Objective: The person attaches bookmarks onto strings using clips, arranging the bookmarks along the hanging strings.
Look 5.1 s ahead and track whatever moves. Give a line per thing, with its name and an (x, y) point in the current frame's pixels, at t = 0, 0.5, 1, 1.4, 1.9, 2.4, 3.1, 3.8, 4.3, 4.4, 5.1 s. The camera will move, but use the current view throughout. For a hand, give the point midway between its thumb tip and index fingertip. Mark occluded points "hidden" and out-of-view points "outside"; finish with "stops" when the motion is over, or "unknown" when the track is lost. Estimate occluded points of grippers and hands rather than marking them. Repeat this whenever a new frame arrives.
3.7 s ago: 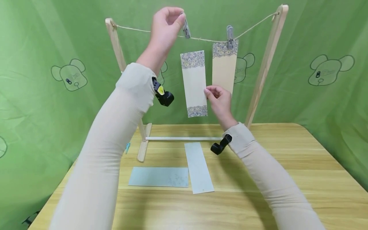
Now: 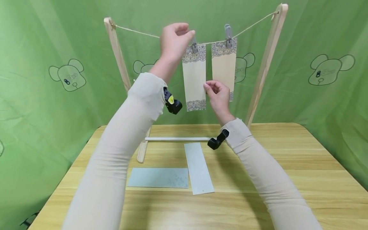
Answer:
left hand: (200, 29) (188, 53) (169, 92) (156, 121) (138, 134) (127, 139) (124, 142) (128, 143) stops
right hand: (213, 85) (212, 89) (215, 101) (215, 119) (215, 140) (215, 153) (212, 162) (207, 167) (207, 167) (207, 167) (209, 169)

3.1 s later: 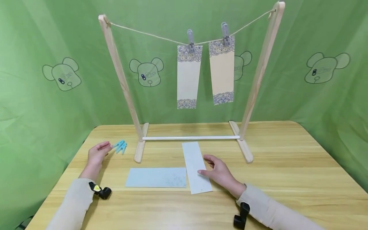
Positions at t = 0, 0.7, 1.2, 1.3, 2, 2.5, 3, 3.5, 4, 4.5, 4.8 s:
pale whitish bookmark: (197, 167) (195, 167) (194, 168) (194, 168) (193, 166) (194, 166) (195, 166) (200, 170) (199, 166) (194, 157) (189, 151)
turquoise clip: (119, 144) (119, 144) (118, 144) (118, 144) (118, 144) (118, 144) (116, 143) (114, 145) (113, 140) (118, 130) (122, 124)
left hand: (121, 143) (125, 144) (125, 146) (125, 146) (125, 146) (125, 147) (123, 144) (122, 139) (121, 134) (126, 124) (130, 117)
right hand: (210, 162) (206, 166) (205, 166) (205, 166) (207, 168) (209, 169) (209, 167) (213, 163) (214, 162) (211, 156) (208, 151)

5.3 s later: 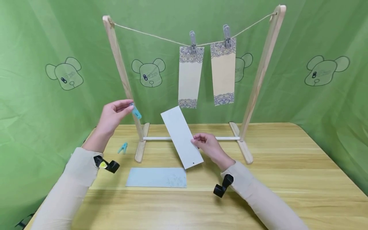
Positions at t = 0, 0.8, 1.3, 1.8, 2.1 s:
pale whitish bookmark: (182, 137) (174, 119) (167, 108) (164, 97) (165, 91)
turquoise clip: (136, 112) (146, 88) (150, 67) (151, 43) (152, 28)
left hand: (144, 104) (154, 79) (157, 56) (157, 30) (158, 16)
right hand: (200, 140) (193, 124) (187, 114) (184, 105) (184, 100)

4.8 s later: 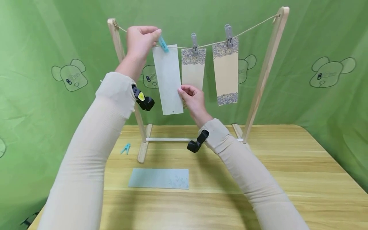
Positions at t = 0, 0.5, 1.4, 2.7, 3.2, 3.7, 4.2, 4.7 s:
left hand: (170, 32) (165, 32) (147, 108) (133, 142) (135, 145) (136, 147) (138, 148) (136, 145)
right hand: (188, 89) (188, 89) (192, 106) (188, 156) (183, 166) (180, 171) (180, 172) (182, 165)

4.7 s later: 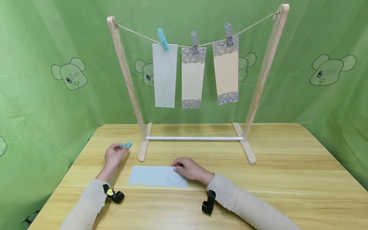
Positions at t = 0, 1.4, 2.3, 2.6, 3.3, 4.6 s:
light blue bookmark: (159, 176) (166, 135) (160, 107) (157, 101) (150, 89) (145, 77)
turquoise clip: (126, 146) (127, 104) (137, 70) (137, 61) (136, 34) (140, 31)
left hand: (135, 146) (133, 102) (144, 66) (144, 55) (141, 27) (146, 21)
right hand: (182, 167) (194, 140) (186, 122) (183, 118) (176, 108) (169, 98)

